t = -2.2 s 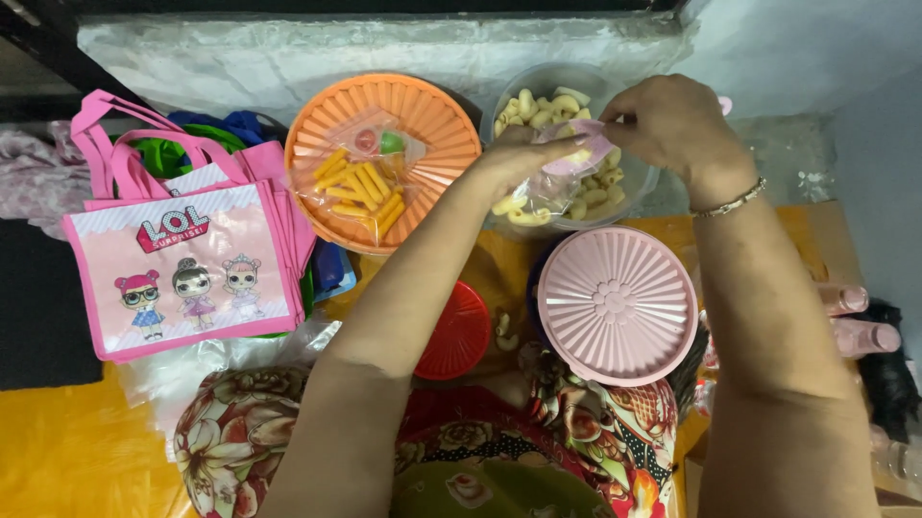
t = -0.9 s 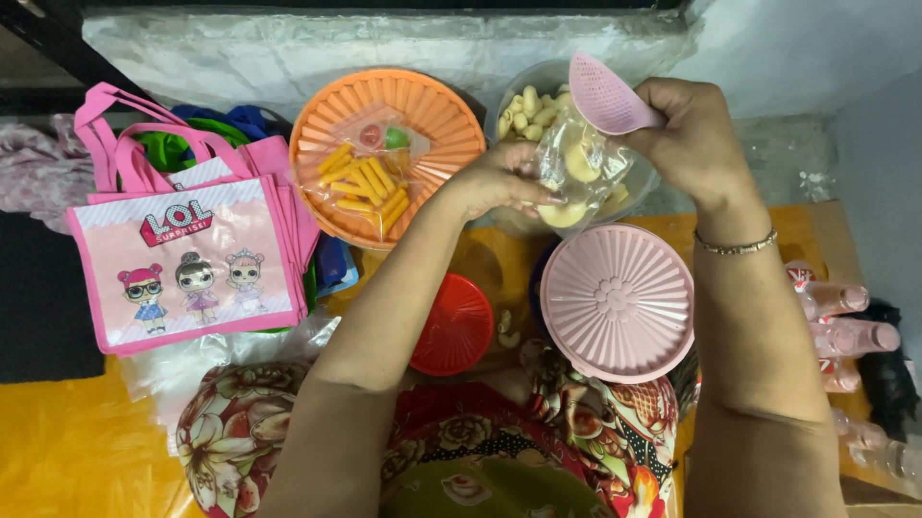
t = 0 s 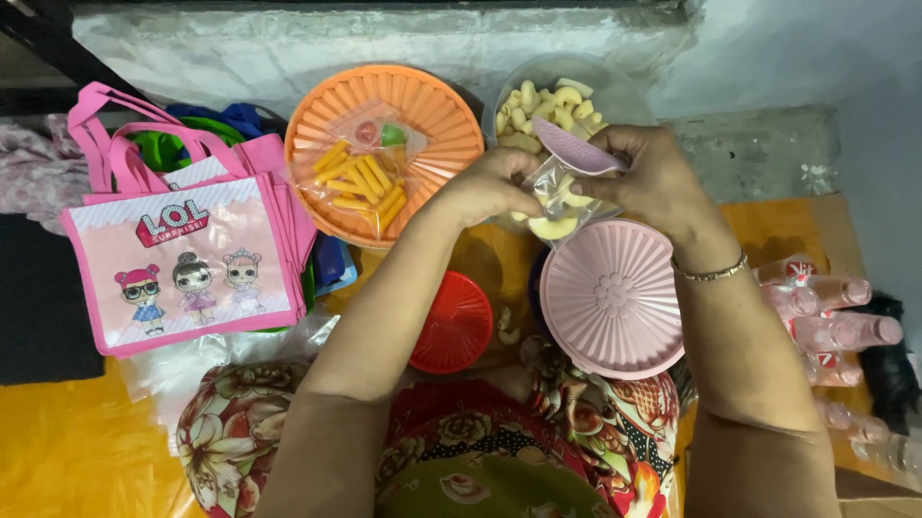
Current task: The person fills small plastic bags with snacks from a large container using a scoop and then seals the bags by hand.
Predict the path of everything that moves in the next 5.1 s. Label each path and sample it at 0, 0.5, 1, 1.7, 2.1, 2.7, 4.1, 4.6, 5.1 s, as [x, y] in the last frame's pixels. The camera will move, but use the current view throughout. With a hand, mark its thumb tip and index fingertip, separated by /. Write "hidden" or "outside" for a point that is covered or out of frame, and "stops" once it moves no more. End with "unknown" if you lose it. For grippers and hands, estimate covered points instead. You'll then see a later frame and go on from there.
pink plastic scoop: [588, 155] [575, 186] [607, 155] [632, 88] [622, 131] [596, 160] [692, 103] [637, 125] [620, 144]
small clear bag of macaroni snacks: [558, 203] [555, 211] [560, 198] [531, 144] [512, 168] [524, 179] [545, 122] [543, 134] [542, 116]
left hand: [547, 215]/[555, 174] [555, 214]/[559, 163] [548, 220]/[554, 178] [489, 151]/[495, 146] [468, 170]/[477, 167] [473, 173]/[487, 176] [517, 123]/[513, 116] [522, 124]/[526, 118] [507, 117]/[506, 114]
right hand: [567, 186]/[572, 164] [578, 201]/[573, 181] [592, 178]/[602, 162] [631, 109]/[639, 103] [633, 135]/[640, 132] [602, 162]/[602, 153] [713, 111]/[705, 97] [663, 128]/[650, 117] [628, 138]/[628, 133]

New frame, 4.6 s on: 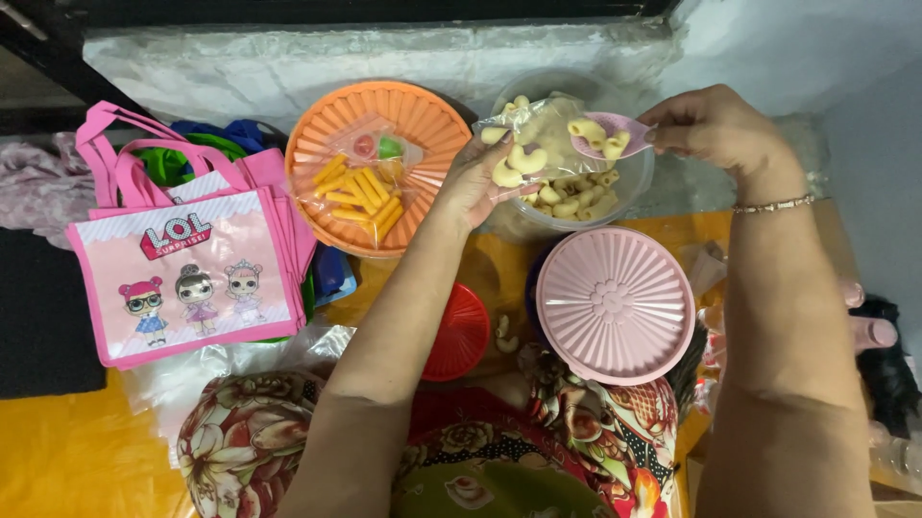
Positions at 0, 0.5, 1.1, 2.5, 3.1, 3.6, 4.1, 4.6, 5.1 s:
pink plastic scoop: [624, 137] [610, 154] [585, 174] stops
small clear bag of macaroni snacks: [534, 145] [533, 129] [543, 149] [570, 204] [553, 207] [562, 207] [554, 202] [539, 192] [527, 197]
left hand: [514, 136]/[518, 131] [499, 130]/[498, 128] [529, 150]/[522, 141] [605, 228]/[568, 166] [585, 230]/[543, 178] [579, 240]/[547, 184] [573, 237]/[533, 164] [546, 223]/[518, 180] [530, 228]/[507, 190]
right hand: [650, 139]/[637, 128] [619, 149]/[619, 143] [593, 138]/[612, 119] [581, 189]/[578, 193] [574, 220]/[563, 219] [575, 198]/[594, 218] [576, 195]/[586, 196] [643, 150]/[662, 144] [621, 169]/[648, 164]

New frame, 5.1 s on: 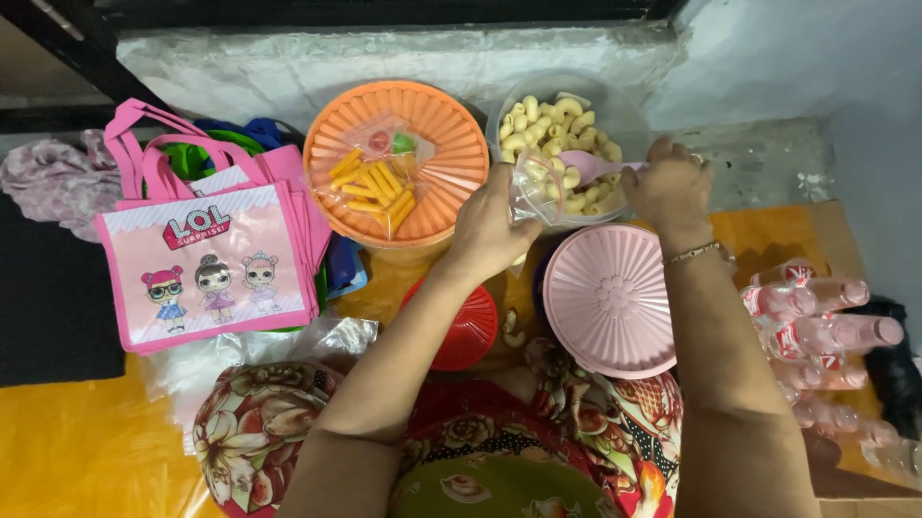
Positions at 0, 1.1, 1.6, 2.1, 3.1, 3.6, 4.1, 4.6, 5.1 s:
pink plastic scoop: [596, 168] [603, 159] [664, 137] [664, 109] [595, 99] [579, 133] [634, 100] [594, 161] [622, 125]
small clear bag of macaroni snacks: [536, 193] [543, 183] [569, 154] [592, 142] [587, 178] [576, 191] [649, 65] [573, 183] [550, 190]
left hand: [539, 223]/[517, 186] [550, 210]/[525, 172] [569, 183]/[549, 134] [589, 165]/[582, 112] [613, 158]/[589, 123] [570, 234]/[580, 178] [553, 199]/[518, 118] [510, 156]/[503, 128] [546, 244]/[552, 199]
right hand: [627, 169]/[654, 165] [628, 169]/[620, 165] [708, 138]/[696, 136] [692, 107]/[686, 113] [607, 139]/[616, 126] [600, 158]/[601, 145] [673, 126]/[662, 114] [631, 180]/[624, 159] [616, 165]/[623, 145]

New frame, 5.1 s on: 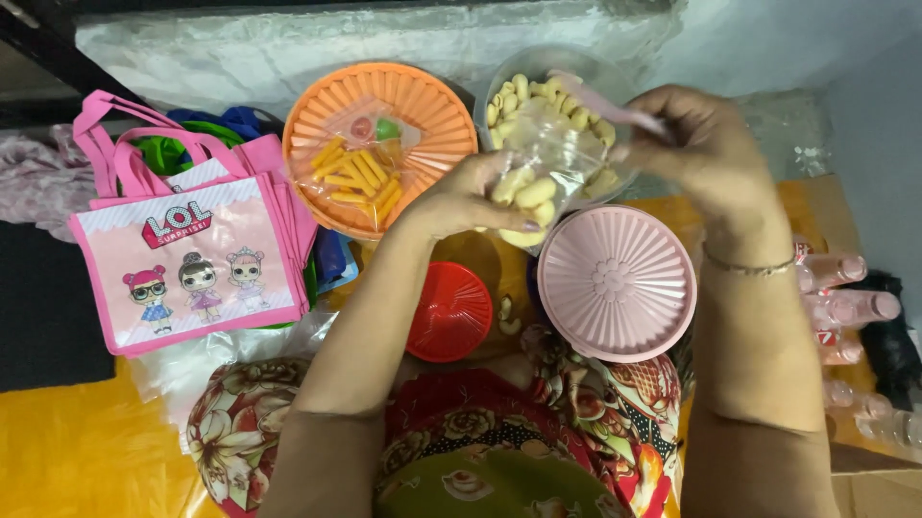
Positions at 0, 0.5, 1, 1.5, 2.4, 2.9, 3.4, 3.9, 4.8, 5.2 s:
pink plastic scoop: [608, 107] [608, 120] [576, 143] [578, 131] [634, 109] [616, 128] [602, 152] [607, 118] [646, 97] [588, 149]
small clear bag of macaroni snacks: [539, 176] [492, 163] [493, 165] [483, 161] [531, 171] [527, 177] [542, 181] [555, 180] [531, 176] [507, 163]
left hand: [536, 232]/[542, 185] [505, 190]/[497, 162] [502, 171]/[498, 144] [483, 141]/[486, 140] [544, 154]/[551, 132] [549, 148]/[551, 139] [565, 148]/[570, 136] [564, 186]/[578, 156] [548, 176]/[556, 146] [529, 158]/[520, 125]
right hand: [607, 148]/[614, 126] [642, 134]/[634, 134] [585, 147]/[582, 143] [601, 135]/[599, 131] [677, 115]/[664, 104] [656, 130]/[644, 116] [634, 142]/[623, 136] [640, 102]/[643, 119] [683, 100]/[690, 110] [616, 148]/[615, 161]

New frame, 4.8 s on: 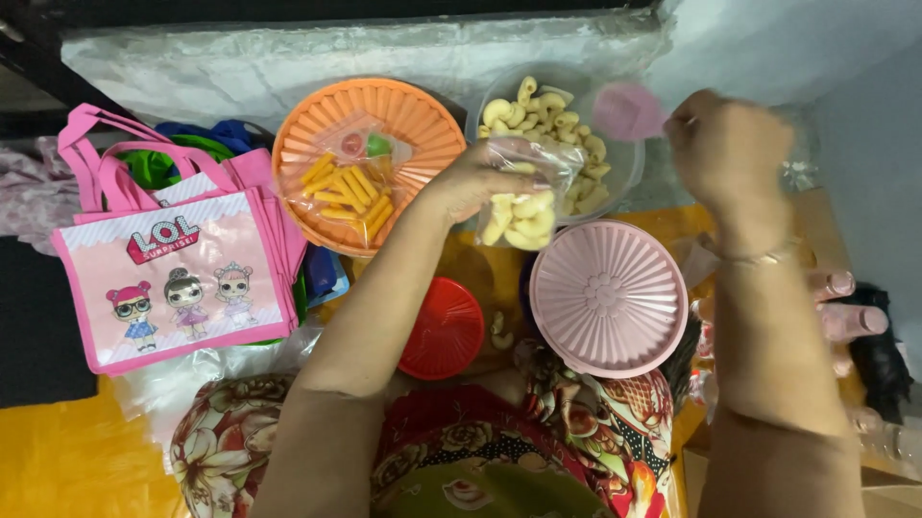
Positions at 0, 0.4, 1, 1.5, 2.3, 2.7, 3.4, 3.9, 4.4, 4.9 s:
pink plastic scoop: [638, 115] [581, 165] [567, 160] [557, 168] [595, 134] [625, 131] [612, 129] [603, 131] [626, 113] [614, 125]
small clear bag of macaroni snacks: [524, 193] [501, 181] [488, 178] [478, 178] [486, 176] [507, 177] [523, 173] [529, 148] [522, 160] [520, 162]
left hand: [542, 193]/[549, 163] [523, 177]/[514, 143] [511, 162]/[501, 138] [500, 159]/[490, 141] [513, 162]/[502, 139] [538, 177]/[536, 152] [558, 131]/[552, 133] [543, 133]/[534, 115] [540, 155]/[541, 126] [548, 165]/[551, 138]
right hand: [674, 120]/[681, 129] [609, 163]/[607, 176] [590, 162]/[590, 166] [577, 165]/[575, 168] [627, 145]/[620, 140] [661, 137]/[650, 128] [639, 137]/[634, 130] [629, 138]/[625, 137] [659, 123]/[650, 117] [646, 129]/[638, 120]

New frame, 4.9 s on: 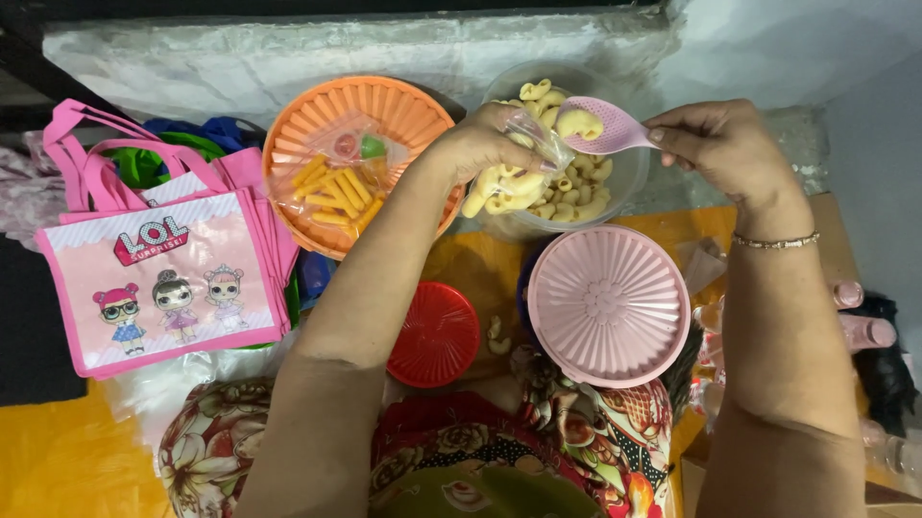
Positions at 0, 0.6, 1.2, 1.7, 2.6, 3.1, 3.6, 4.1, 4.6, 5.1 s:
pink plastic scoop: [617, 131] [606, 153] [595, 170] [600, 166] [631, 84] [567, 140] [559, 168] [584, 140] [584, 183] [571, 190]
small clear bag of macaroni snacks: [519, 170] [508, 189] [520, 201] [525, 199] [537, 188] [539, 201] [533, 223] [552, 214] [550, 225] [551, 226]
left hand: [547, 173]/[551, 144] [546, 193]/[554, 170] [565, 165]/[555, 175] [573, 164]/[570, 165] [576, 172]/[564, 151] [575, 193]/[583, 153] [571, 174]/[571, 151] [564, 177]/[569, 167] [573, 226]/[581, 188] [581, 217]/[582, 177]
right hand: [650, 137]/[642, 126] [645, 155]/[634, 141] [626, 167]/[616, 159] [630, 163]/[622, 158] [617, 135]/[634, 124] [570, 166]/[577, 160] [571, 195]/[580, 183] [588, 184]/[597, 166] [595, 216]/[607, 215] [587, 214]/[596, 209]

